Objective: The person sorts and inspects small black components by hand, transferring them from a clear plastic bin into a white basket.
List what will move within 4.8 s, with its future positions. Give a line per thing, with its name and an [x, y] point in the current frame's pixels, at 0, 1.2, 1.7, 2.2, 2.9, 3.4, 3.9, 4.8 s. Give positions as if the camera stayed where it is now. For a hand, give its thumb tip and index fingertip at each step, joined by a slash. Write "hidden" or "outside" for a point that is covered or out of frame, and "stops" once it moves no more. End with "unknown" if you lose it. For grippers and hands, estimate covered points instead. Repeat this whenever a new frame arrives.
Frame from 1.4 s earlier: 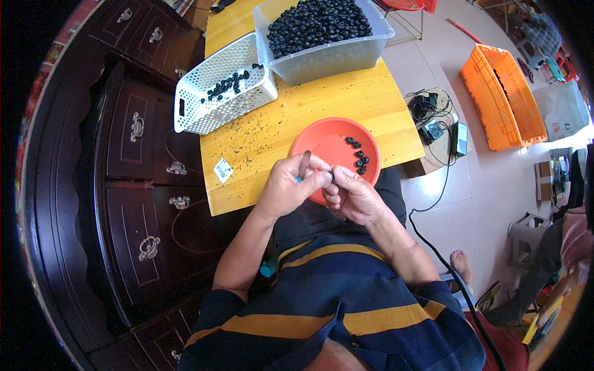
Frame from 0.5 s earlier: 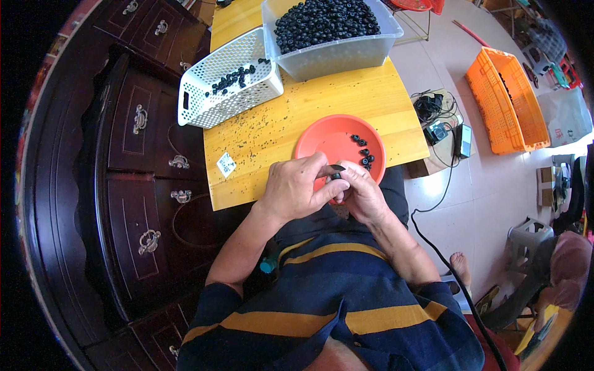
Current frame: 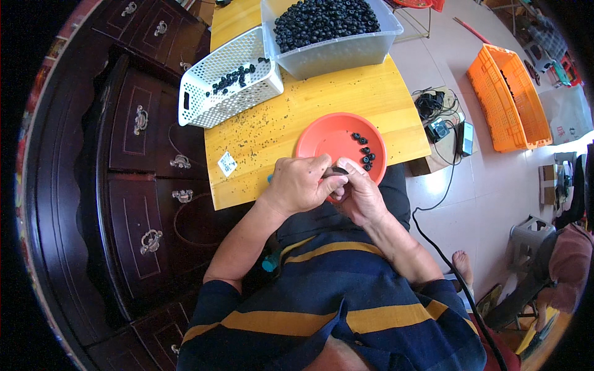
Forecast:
small knife with blue handle: [332, 171] [322, 153] [224, 86] [302, 153] [296, 154] [298, 154] [299, 153] [323, 161]
handful of small black components: [366, 151] [366, 151] [355, 138] hidden hidden hidden [349, 160] [342, 179]
left hand: [345, 180]/[325, 170] [324, 157]/[314, 148] [245, 85]/[232, 89] [309, 160]/[291, 139] [302, 158]/[288, 142] [303, 159]/[290, 145] [308, 160]/[289, 143] [332, 170]/[330, 156]
right hand: [344, 160]/[339, 171] [342, 163]/[332, 167] [351, 163]/[352, 137] [339, 164]/[341, 136] [331, 196]/[338, 188] [323, 196]/[331, 190] [348, 139]/[338, 154] [341, 151]/[330, 163]

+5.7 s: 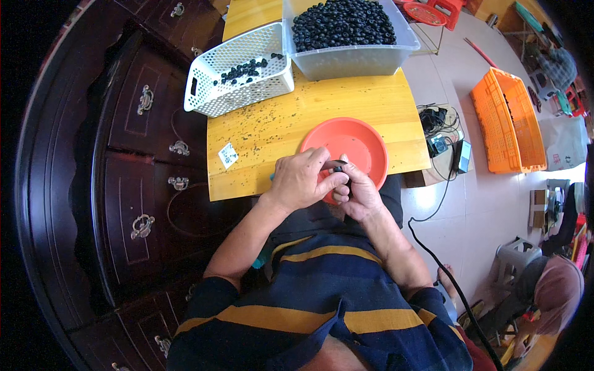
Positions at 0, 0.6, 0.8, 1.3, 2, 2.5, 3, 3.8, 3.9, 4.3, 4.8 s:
small knife with blue handle: [331, 164] [316, 151] [291, 147] [260, 84] [304, 168] [302, 162] [323, 167] [324, 165] [324, 165] [320, 162] [261, 83]
handful of small black components: [349, 186] [349, 176] [346, 175] [336, 176] [336, 192] [343, 191] [347, 189] hidden hidden hidden [340, 183]
small black component: hidden hidden hidden hidden hidden [326, 174] [331, 173] [330, 168] [330, 168] [333, 164] hidden
left hand: [345, 176]/[325, 164] [331, 163]/[316, 154] [308, 159]/[300, 145] [277, 92]/[264, 91] [322, 176]/[330, 171] [320, 165]/[323, 165] [340, 182]/[316, 168] [338, 177]/[313, 166] [338, 177]/[313, 167] [335, 172]/[317, 164] [271, 90]/[259, 88]
right hand: [346, 157]/[335, 165] [349, 148]/[339, 159] [348, 146]/[336, 157] [342, 153]/[324, 153] [330, 168]/[314, 160] [337, 166]/[332, 173] [340, 163]/[337, 172] [339, 161]/[331, 164] [339, 161]/[331, 164] [342, 156]/[339, 167] [345, 157]/[326, 160]

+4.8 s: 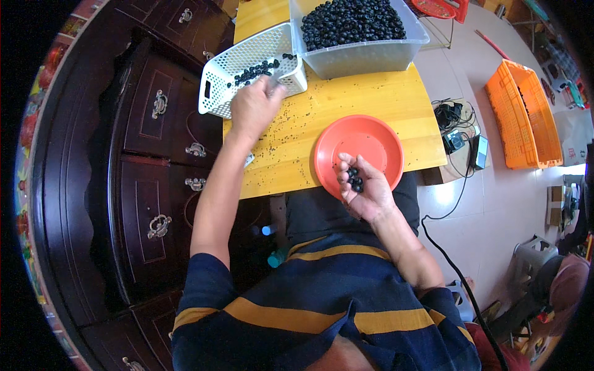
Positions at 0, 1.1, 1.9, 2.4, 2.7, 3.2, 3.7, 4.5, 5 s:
small knife with blue handle: [273, 83] [341, 163] [331, 178] [336, 163] [338, 165] [337, 167] [301, 116] [345, 177] [333, 168]
small black component: hidden hidden [345, 163] [343, 170] [342, 170] [343, 168] [306, 123] hidden hidden
left hand: [283, 89]/[271, 88] [342, 174]/[341, 158] [346, 171]/[340, 164] [351, 181]/[329, 162] [351, 181]/[328, 166] [350, 177]/[328, 169] [308, 128]/[298, 125] [347, 186]/[345, 170] [341, 177]/[339, 165]
right hand: [359, 154]/[341, 158] [358, 154]/[341, 149] [354, 158]/[349, 166] [354, 160]/[351, 171] [353, 163]/[351, 172] [352, 160]/[351, 166] [355, 157]/[339, 160] [360, 155]/[337, 153] [353, 161]/[339, 165]

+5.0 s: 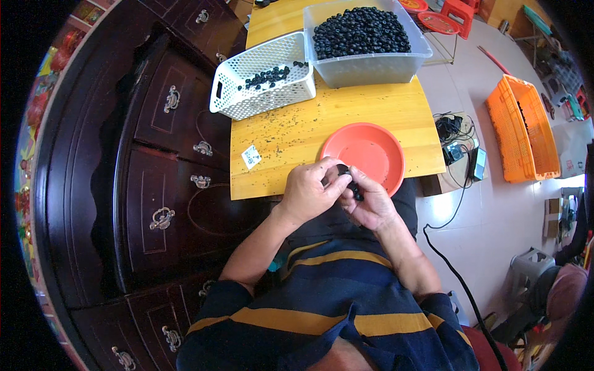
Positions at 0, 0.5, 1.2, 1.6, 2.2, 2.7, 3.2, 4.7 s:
small knife with blue handle: [339, 170] [326, 173] [335, 169] [340, 172] [334, 167] [263, 80] [344, 174] [330, 173]
left hand: [346, 179]/[344, 168] [347, 178]/[348, 167] [356, 183]/[338, 167] [353, 183]/[332, 172] [349, 174]/[340, 162] [279, 83]/[265, 87] [349, 183]/[347, 173] [350, 178]/[350, 167]
right hand: [358, 165]/[344, 168] [359, 165]/[351, 173] [357, 165]/[353, 175] [355, 166]/[352, 175] [355, 161]/[353, 171] [361, 163]/[346, 164] [373, 156]/[349, 154] [358, 161]/[353, 175]

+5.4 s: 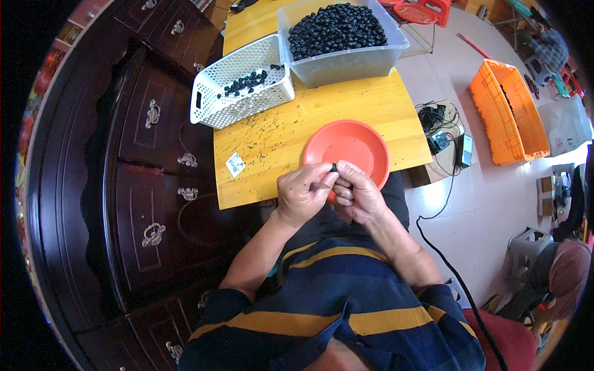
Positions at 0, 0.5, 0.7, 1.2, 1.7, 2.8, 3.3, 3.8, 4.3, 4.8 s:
small knife with blue handle: [317, 186] [320, 173] [323, 172] [323, 175] [319, 171] [321, 168] [230, 84] [321, 169] [331, 178] [309, 174]
handful of small black components: hidden hidden hidden hidden hidden hidden [348, 172] [343, 179] [342, 185] hidden
small black component: [333, 168] [331, 177] [333, 177] [329, 179] [328, 176] hidden hidden hidden hidden hidden
left hand: [333, 174]/[329, 166] [340, 185]/[322, 172] [338, 185]/[317, 174] [339, 184]/[318, 177] [337, 182]/[316, 172] [324, 169]/[317, 160] [242, 88]/[228, 94] [329, 177]/[327, 161] [333, 183]/[333, 170] [326, 181]/[328, 166]
right hand: [341, 161]/[341, 171] [339, 167]/[335, 179] [336, 170]/[334, 181] [337, 167]/[336, 177] [336, 167]/[333, 175] [333, 162]/[328, 169] [357, 154]/[340, 154] [352, 155]/[330, 155] [345, 162]/[327, 161] [338, 164]/[326, 173]

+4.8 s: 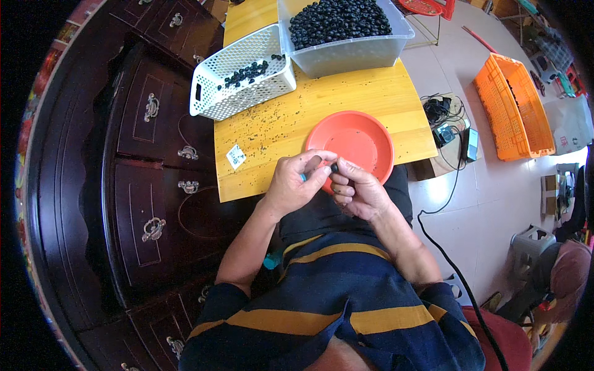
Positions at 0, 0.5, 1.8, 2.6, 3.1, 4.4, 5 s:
small knife with blue handle: [312, 166] [319, 168] [330, 165] [247, 72] [298, 125] [327, 162] [329, 165]
small black component: hidden hidden hidden hidden [345, 158] [334, 168] [334, 169]
left hand: [330, 174]/[332, 158] [334, 172]/[334, 162] [343, 171]/[326, 165] [254, 78]/[242, 83] [309, 136]/[300, 128] [340, 177]/[320, 160] [340, 177]/[318, 166]
right hand: [343, 157]/[330, 165] [346, 159]/[341, 166] [347, 155]/[343, 163] [351, 154]/[336, 155] [351, 153]/[336, 152] [344, 156]/[335, 167] [342, 160]/[339, 170]

